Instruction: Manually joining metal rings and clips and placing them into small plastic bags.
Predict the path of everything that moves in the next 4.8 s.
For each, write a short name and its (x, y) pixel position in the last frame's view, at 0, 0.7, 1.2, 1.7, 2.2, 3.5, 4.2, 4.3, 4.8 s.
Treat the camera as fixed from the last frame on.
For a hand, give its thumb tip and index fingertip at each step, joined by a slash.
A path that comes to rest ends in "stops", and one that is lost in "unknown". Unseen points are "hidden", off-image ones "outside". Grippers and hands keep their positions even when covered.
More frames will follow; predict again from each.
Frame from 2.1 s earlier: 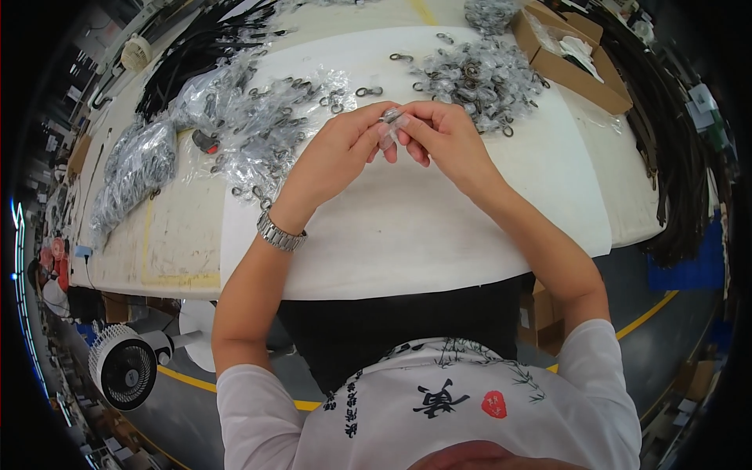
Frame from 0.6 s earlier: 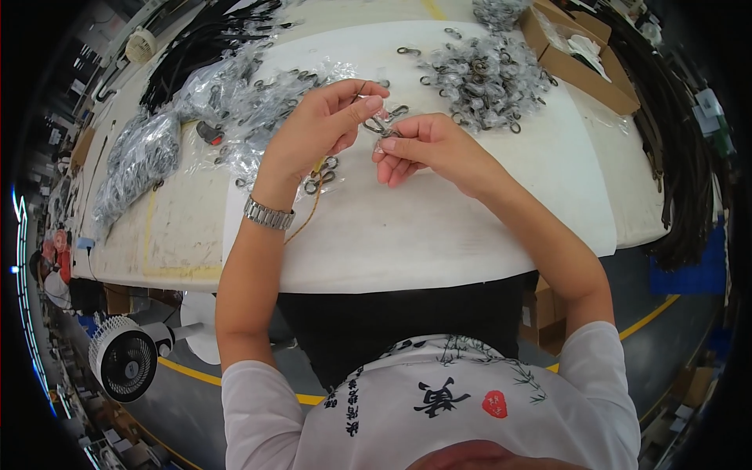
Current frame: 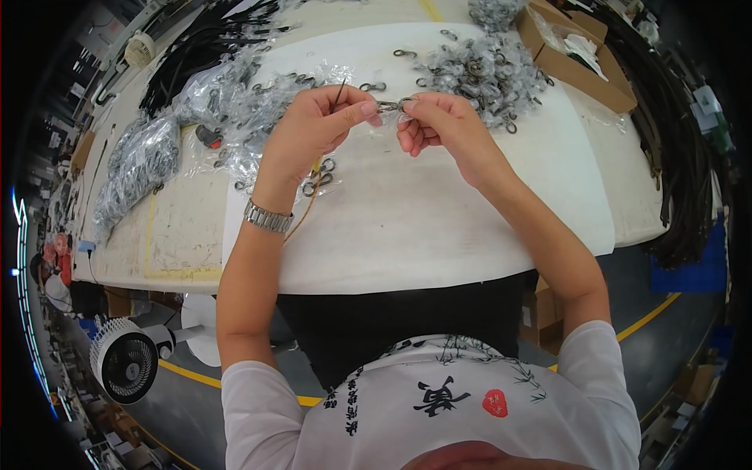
yellow-handled pointed tool with cord: (318, 161) (340, 176) (339, 174) (339, 171) (349, 110) (383, 108) hidden hidden hidden
metal clip with clear plastic bag: (391, 106) (402, 113) (396, 110) (393, 113) (396, 104) (401, 129) (380, 114) (387, 114) (394, 111)
left hand: (372, 94)/(373, 112) (392, 116)/(394, 119) (392, 117)/(395, 118) (378, 97)/(388, 101) (380, 100)/(376, 104) (399, 115)/(391, 116) (369, 114)/(395, 99) (379, 121)/(402, 106) (384, 115)/(401, 99)
right hand: (406, 101)/(402, 127) (420, 74)/(405, 82) (422, 92)/(398, 97) (435, 80)/(412, 88) (426, 88)/(400, 89) (402, 135)/(391, 133) (397, 117)/(394, 132) (400, 118)/(397, 134) (403, 116)/(395, 128)

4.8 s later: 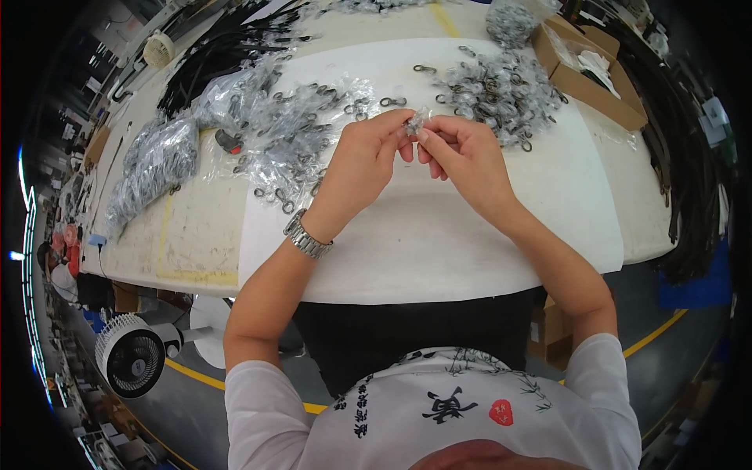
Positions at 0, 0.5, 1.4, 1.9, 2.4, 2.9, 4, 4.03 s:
yellow-handled pointed tool with cord: hidden hidden (342, 189) (381, 135) hidden hidden hidden hidden
metal clip with clear plastic bag: hidden hidden (402, 131) (407, 146) (409, 153) (433, 141) (432, 156) (430, 142)
left hand: (405, 131)/(422, 115) (347, 133)/(343, 132) (408, 146)/(411, 144) (399, 140)/(398, 140) (409, 144)/(398, 154) (424, 134)/(420, 133) (420, 135)/(416, 139) (417, 129)/(414, 133)
right hand: (423, 132)/(416, 143) (390, 173)/(383, 158) (441, 114)/(433, 122) (436, 133)/(428, 138) (416, 161)/(416, 165) (426, 155)/(422, 172) (427, 136)/(418, 149) (432, 124)/(420, 136)

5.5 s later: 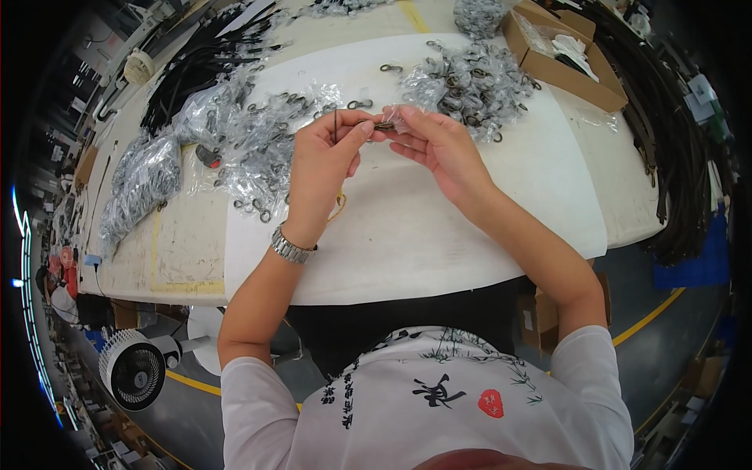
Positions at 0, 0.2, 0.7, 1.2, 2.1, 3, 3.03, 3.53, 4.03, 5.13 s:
yellow-handled pointed tool with cord: (336, 129) (334, 128) (357, 138) (335, 186) (343, 183) hidden hidden hidden hidden (333, 203)
metal clip with clear plastic bag: (384, 125) (384, 122) (392, 121) (402, 113) (377, 137) (386, 131) (385, 132) hidden hidden hidden
metal clip with clear plastic bag: hidden hidden hidden hidden hidden hidden hidden hidden (346, 134) (385, 139)
left hand: (372, 122)/(378, 119) (370, 122)/(376, 118) (384, 130)/(380, 116) (368, 116)/(379, 113) (364, 126)/(379, 121) (372, 138)/(388, 119) (372, 138)/(388, 118) (307, 190)/(308, 174) (327, 135)/(328, 127) (375, 138)/(381, 152)
right hand: (411, 105)/(392, 112) (412, 106)/(394, 109) (413, 108)/(390, 114) (402, 108)/(384, 107) (388, 132)/(382, 157) (391, 137)/(385, 155) (390, 137)/(384, 155) (400, 123)/(387, 119) (357, 153)/(361, 140) (396, 121)/(397, 146)

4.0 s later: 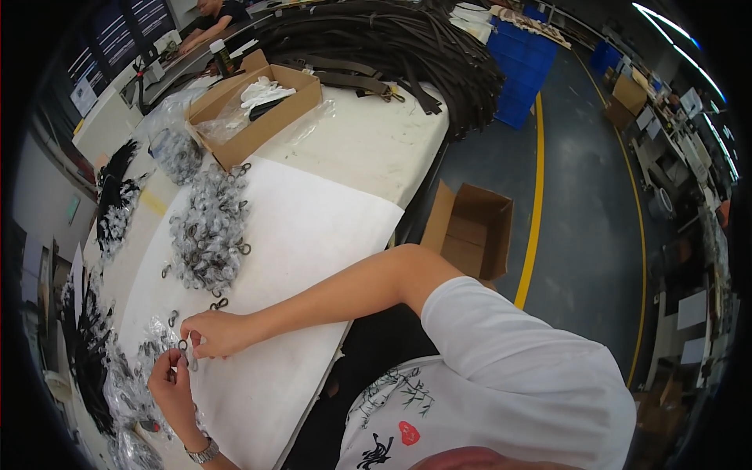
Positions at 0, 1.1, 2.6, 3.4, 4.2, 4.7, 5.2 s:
yellow-handled pointed tool with cord: hidden (216, 401) (188, 359) (200, 401) (210, 393) hidden hidden
metal clip with clear plastic bag: (184, 349) (193, 340) (189, 333) (189, 345) (195, 352) (197, 348) (182, 292)
left hand: (178, 360)/(173, 355) (187, 346)/(202, 347) (190, 344)/(179, 330) (171, 351)/(181, 337) (179, 351)/(181, 343) (194, 356)/(195, 332) (163, 354)/(166, 340)
right hand: (199, 356)/(195, 343) (183, 326)/(202, 336) (186, 315)/(183, 325) (181, 338)/(187, 353) (203, 353)/(213, 351) (199, 345)/(216, 352) (180, 287)/(182, 301)

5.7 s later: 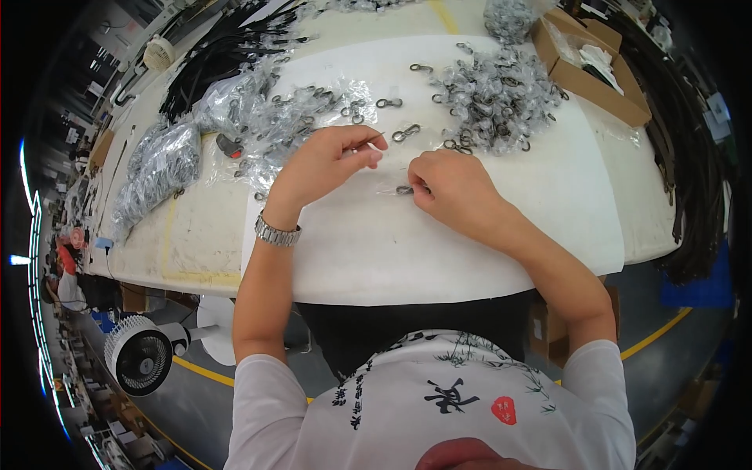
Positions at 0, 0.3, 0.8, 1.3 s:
yellow-handled pointed tool with cord: hidden hidden (376, 140) (362, 203)
metal clip with clear plastic bag: (408, 190) (420, 184) (412, 149) (417, 147)
left hand: (375, 151)/(380, 143) (405, 186)/(413, 167) (398, 145)/(398, 157) (412, 154)/(419, 163)
right hand: (424, 189)/(423, 182) (438, 174)/(439, 169) (427, 144)/(427, 143) (435, 125)/(431, 128)

